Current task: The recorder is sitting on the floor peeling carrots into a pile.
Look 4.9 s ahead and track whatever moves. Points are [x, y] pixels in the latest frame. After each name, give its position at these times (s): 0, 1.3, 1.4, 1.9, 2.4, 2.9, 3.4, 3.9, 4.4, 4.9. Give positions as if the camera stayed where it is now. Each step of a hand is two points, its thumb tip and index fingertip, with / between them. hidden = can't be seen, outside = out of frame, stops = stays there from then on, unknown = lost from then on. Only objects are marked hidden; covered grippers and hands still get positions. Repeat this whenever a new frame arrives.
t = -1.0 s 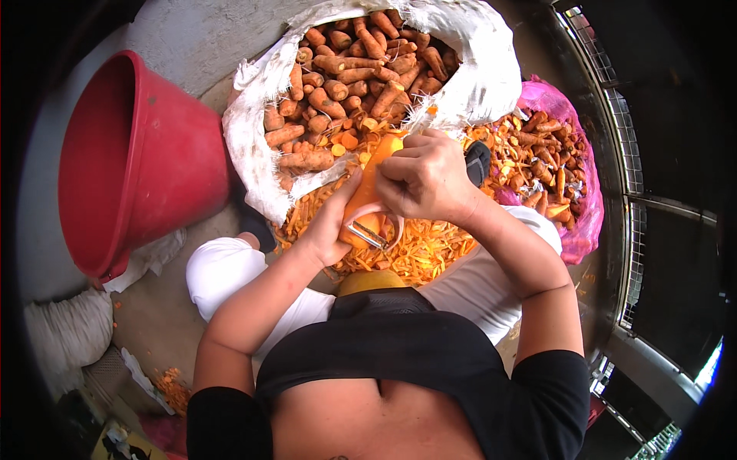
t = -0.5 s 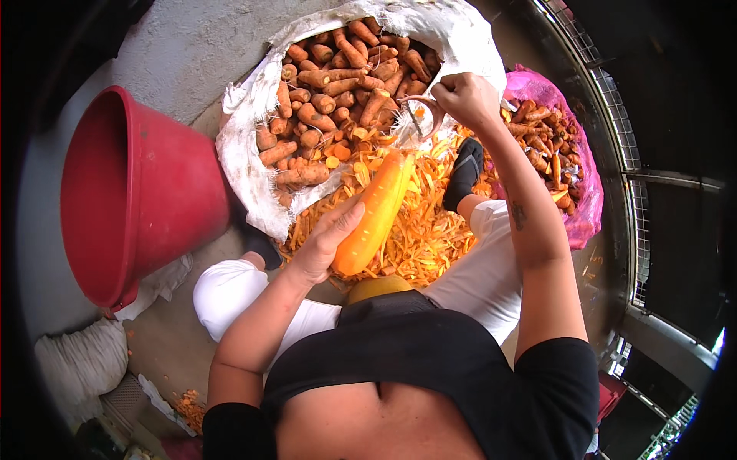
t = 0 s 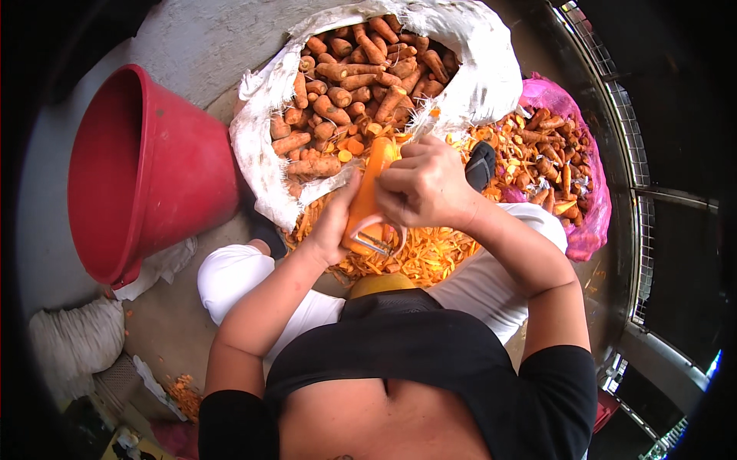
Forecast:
large peeled carrot: [370, 198] [389, 224] [384, 217] [365, 197] [373, 218] [381, 222] [358, 192] [365, 209] [365, 208] [375, 238]
pale pink Y-shaped peeler: [380, 228] [440, 120] [439, 118] [379, 227] [424, 113] [445, 119] [392, 188] [396, 149] [414, 139] [396, 247]
left hand: [356, 165]/[393, 175] [374, 199]/[402, 199] [370, 195]/[400, 203] [356, 169]/[393, 181] [351, 195]/[395, 194] [379, 239]/[400, 200] [344, 164]/[374, 173] [356, 167]/[387, 186] [351, 178]/[386, 187] [368, 197]/[394, 203]
right hand: [388, 185]/[404, 185] [450, 92]/[456, 97] [450, 92]/[454, 96] [391, 175]/[402, 178] [444, 89]/[444, 97] [453, 93]/[457, 95] [404, 145]/[413, 150] [413, 111]/[419, 119] [435, 115]/[436, 119] [420, 196]/[423, 197]

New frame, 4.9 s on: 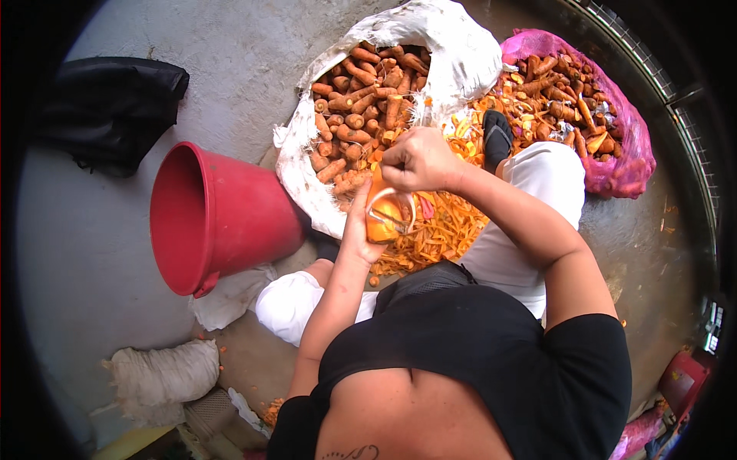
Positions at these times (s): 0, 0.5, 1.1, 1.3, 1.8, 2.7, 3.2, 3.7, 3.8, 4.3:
large peeled carrot: [381, 207] [383, 203] [406, 217] [390, 207] [394, 210] [394, 210] [392, 214] [389, 207] stops
pale pink Y-shaped peeler: [391, 205] [412, 171] [449, 115] [414, 142] [410, 221] [438, 117] [400, 218] [423, 132] [412, 138] [408, 223]
left hand: [363, 176]/[389, 176] [363, 179]/[395, 177] [388, 193]/[419, 192] [371, 188]/[400, 183] [379, 185]/[401, 185] [375, 188]/[404, 188] [374, 186]/[399, 187] [369, 188]/[402, 187] [368, 188]/[402, 188] [371, 187]/[396, 186]
right hand: [392, 158]/[400, 159] [422, 135]/[429, 146] [456, 93]/[459, 102] [429, 114]/[430, 124] [408, 179]/[421, 181] [446, 95]/[447, 106] [399, 174]/[411, 177] [437, 107]/[441, 115] [427, 111]/[431, 121] [408, 181]/[420, 183]

